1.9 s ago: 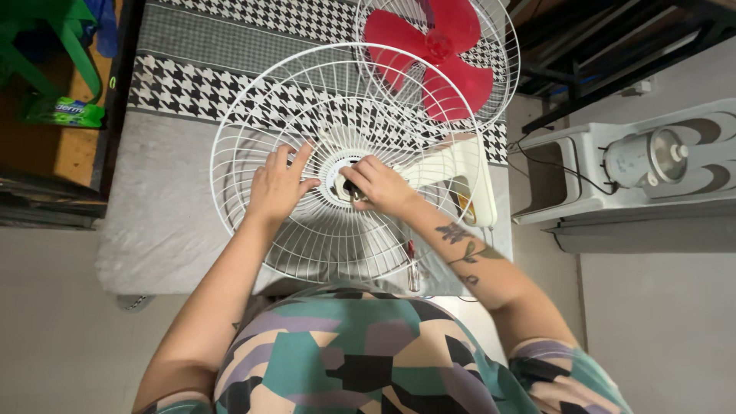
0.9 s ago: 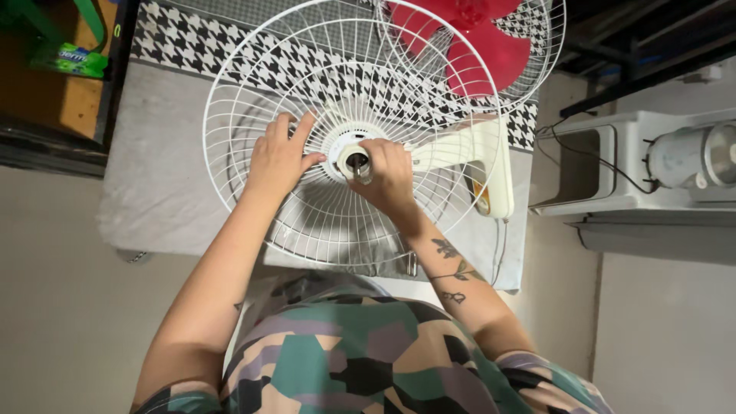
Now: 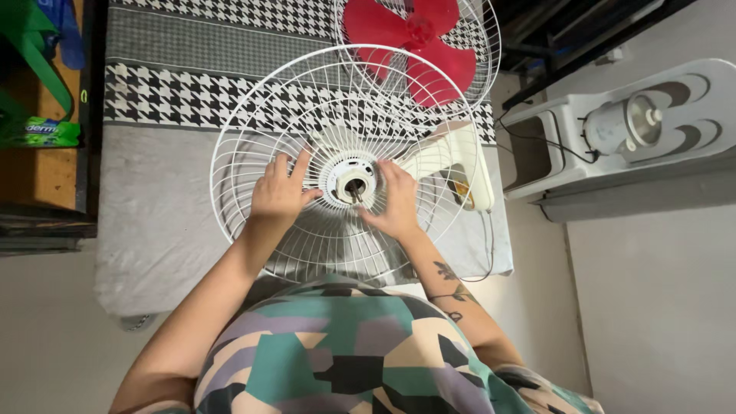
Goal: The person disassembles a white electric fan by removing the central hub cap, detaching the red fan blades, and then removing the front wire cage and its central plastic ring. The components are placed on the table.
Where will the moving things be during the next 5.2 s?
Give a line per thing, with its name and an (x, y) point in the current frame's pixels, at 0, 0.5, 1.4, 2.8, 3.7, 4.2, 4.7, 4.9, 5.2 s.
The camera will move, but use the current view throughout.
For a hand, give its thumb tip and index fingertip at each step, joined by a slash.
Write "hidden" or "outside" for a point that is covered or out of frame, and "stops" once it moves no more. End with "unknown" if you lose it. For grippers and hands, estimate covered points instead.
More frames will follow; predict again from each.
left hand: (319, 196)/(306, 148) (316, 186)/(307, 149) (314, 184)/(306, 157) (314, 183)/(306, 156) (306, 180)/(308, 157) (309, 183)/(306, 159) (319, 171)/(300, 151) (319, 161)/(293, 155) (320, 158)/(295, 152)
right hand: (360, 208)/(382, 163) (374, 186)/(399, 155) (364, 205)/(339, 179) (338, 207)/(364, 171) (347, 218)/(358, 172) (361, 210)/(344, 176) (339, 216)/(353, 174) (338, 202)/(351, 172) (356, 210)/(340, 180)

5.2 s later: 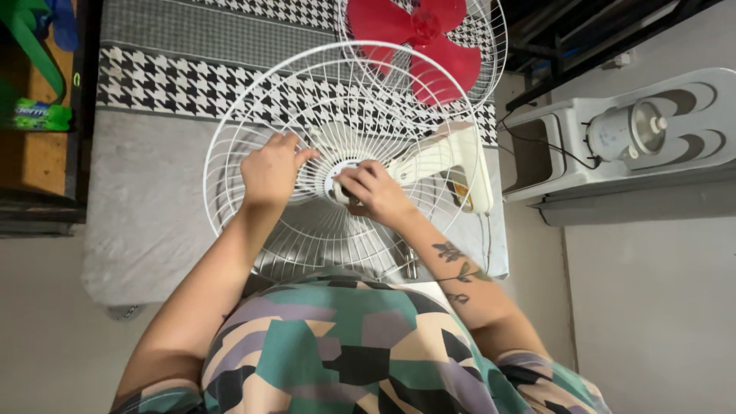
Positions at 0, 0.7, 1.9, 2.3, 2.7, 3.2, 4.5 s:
white wire fan cage: (342, 161) (342, 163) (338, 168) (339, 169) (339, 171) (340, 175) (334, 188)
white plastic ring nut: (345, 187) (349, 191) (350, 192) (347, 200) (398, 205) (389, 216) (403, 217)
left hand: (318, 153)/(292, 146) (320, 157)/(294, 151) (323, 155)/(298, 146) (325, 153)/(302, 147) (325, 155)/(302, 148) (324, 159)/(299, 152) (326, 202)/(294, 157)
right hand: (353, 208)/(337, 176) (339, 205)/(345, 173) (337, 207)/(356, 173) (367, 217)/(342, 199) (388, 215)/(397, 196) (377, 222)/(390, 193) (391, 216)/(400, 203)

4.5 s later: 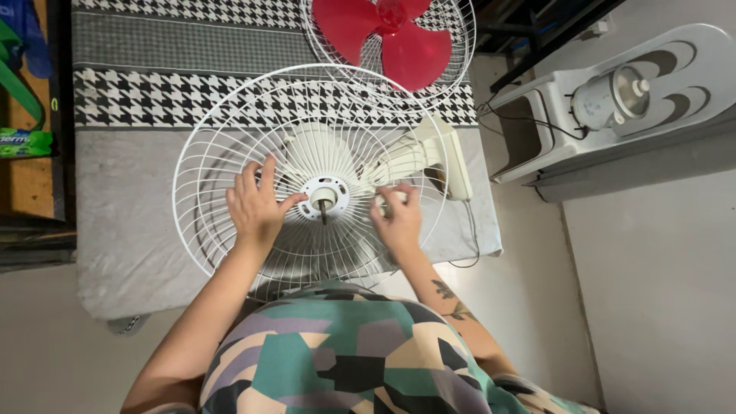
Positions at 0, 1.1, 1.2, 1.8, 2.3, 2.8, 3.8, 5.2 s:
white wire fan cage: (311, 182) (311, 181) (309, 172) (310, 167) (302, 177) (308, 178) (379, 168) (379, 168)
white plastic ring nut: (383, 204) (430, 119) (429, 115) (437, 134) (437, 153) (356, 202) (396, 267) (589, 260)
left hand: (306, 197)/(269, 157) (311, 180)/(277, 148) (310, 170)/(278, 136) (318, 161)/(296, 127) (311, 170)/(293, 140) (308, 188)/(298, 162) (397, 292)/(396, 251) (574, 250)/(569, 249)
right hand: (372, 205)/(379, 191) (425, 119)/(435, 117) (424, 114)/(434, 112) (462, 110)/(450, 112) (436, 158)/(445, 148) (352, 203)/(352, 189) (410, 267)/(403, 254) (609, 268)/(598, 259)

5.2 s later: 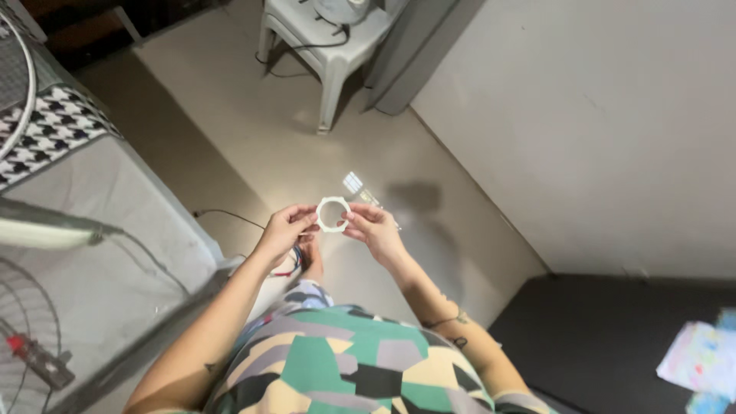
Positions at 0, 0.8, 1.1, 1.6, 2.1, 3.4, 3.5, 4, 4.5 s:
white plastic ring nut: (332, 214) (207, 47) (133, 28) (22, 50) outside outside stops
left hand: (312, 212)/(316, 208) (197, 62)/(197, 61) (133, 54)/(133, 55) (40, 85)/(39, 90) outside (60, 144)/(38, 164) (111, 158)/(95, 180) (290, 241)/(291, 264) (295, 382)/outside
right hand: (350, 214)/(344, 206) (222, 30)/(212, 28) (145, 11)/outside (44, 43)/outside outside (48, 135)/(13, 155) (96, 151)/(70, 174) (266, 225)/(266, 253) (270, 369)/(261, 411)

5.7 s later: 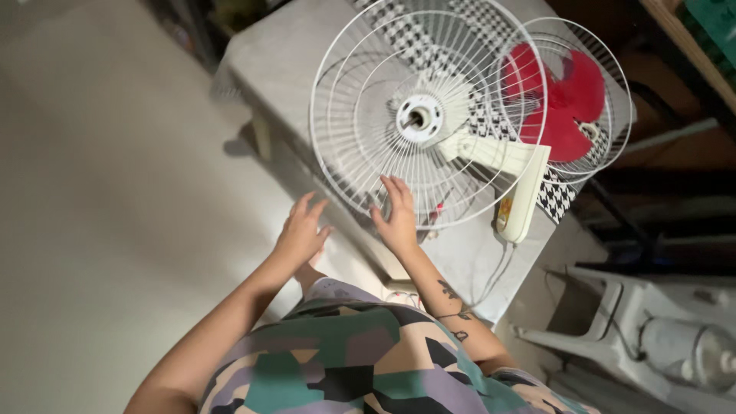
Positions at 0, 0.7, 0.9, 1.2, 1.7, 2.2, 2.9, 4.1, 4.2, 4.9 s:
white wire fan cage: (425, 113) (425, 113) (425, 113) (424, 102) (421, 107) (420, 108) (424, 103) (400, 115) (390, 115) (382, 104)
cream fan motor and stand: (483, 152) (483, 152) (483, 152) (483, 152) (483, 152) (483, 152) (483, 152) (463, 148) (456, 153) (448, 156)
left hand: (331, 232)/(326, 200) (392, 149)/(404, 102) (388, 145)/(406, 100) (390, 142)/(405, 100) (364, 127)/(374, 85) (374, 132)/(374, 94) (378, 123)/(377, 91) (427, 191)/(444, 158) (421, 185)/(437, 152) (422, 148)/(450, 122)
right hand: (374, 208)/(385, 176) (418, 166)/(443, 141) (463, 182)/(496, 166) (401, 173)/(431, 147) (389, 173)/(434, 141) (398, 163)/(433, 141) (405, 155)/(436, 130) (460, 163)/(470, 138) (461, 162)/(465, 142) (449, 179)/(458, 145)

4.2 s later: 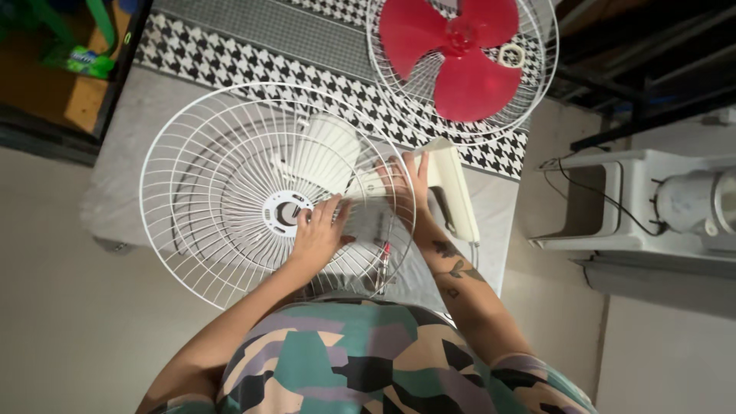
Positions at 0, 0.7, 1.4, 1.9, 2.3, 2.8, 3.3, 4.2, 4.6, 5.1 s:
white wire fan cage: (277, 200) (262, 199) (263, 190) (265, 157) (284, 128) (275, 61) (266, 43) (254, 17) stops
left hand: (354, 239)/(349, 201) (333, 205)/(343, 170) (346, 238)/(340, 199) (334, 213)/(302, 170) (338, 194)/(303, 147) (285, 179)/(295, 144) (266, 135)/(272, 125) (281, 138)/(279, 110) (286, 183)/(284, 160) (285, 178)/(283, 174)
right hand: (386, 180)/(377, 161) (386, 195)/(376, 157) (386, 214)/(372, 191) (394, 210)/(383, 182) (393, 201)/(387, 174) (347, 141)/(355, 127) (331, 114)/(341, 103) (353, 138)/(353, 119) (377, 200)/(365, 164) (381, 193)/(370, 170)

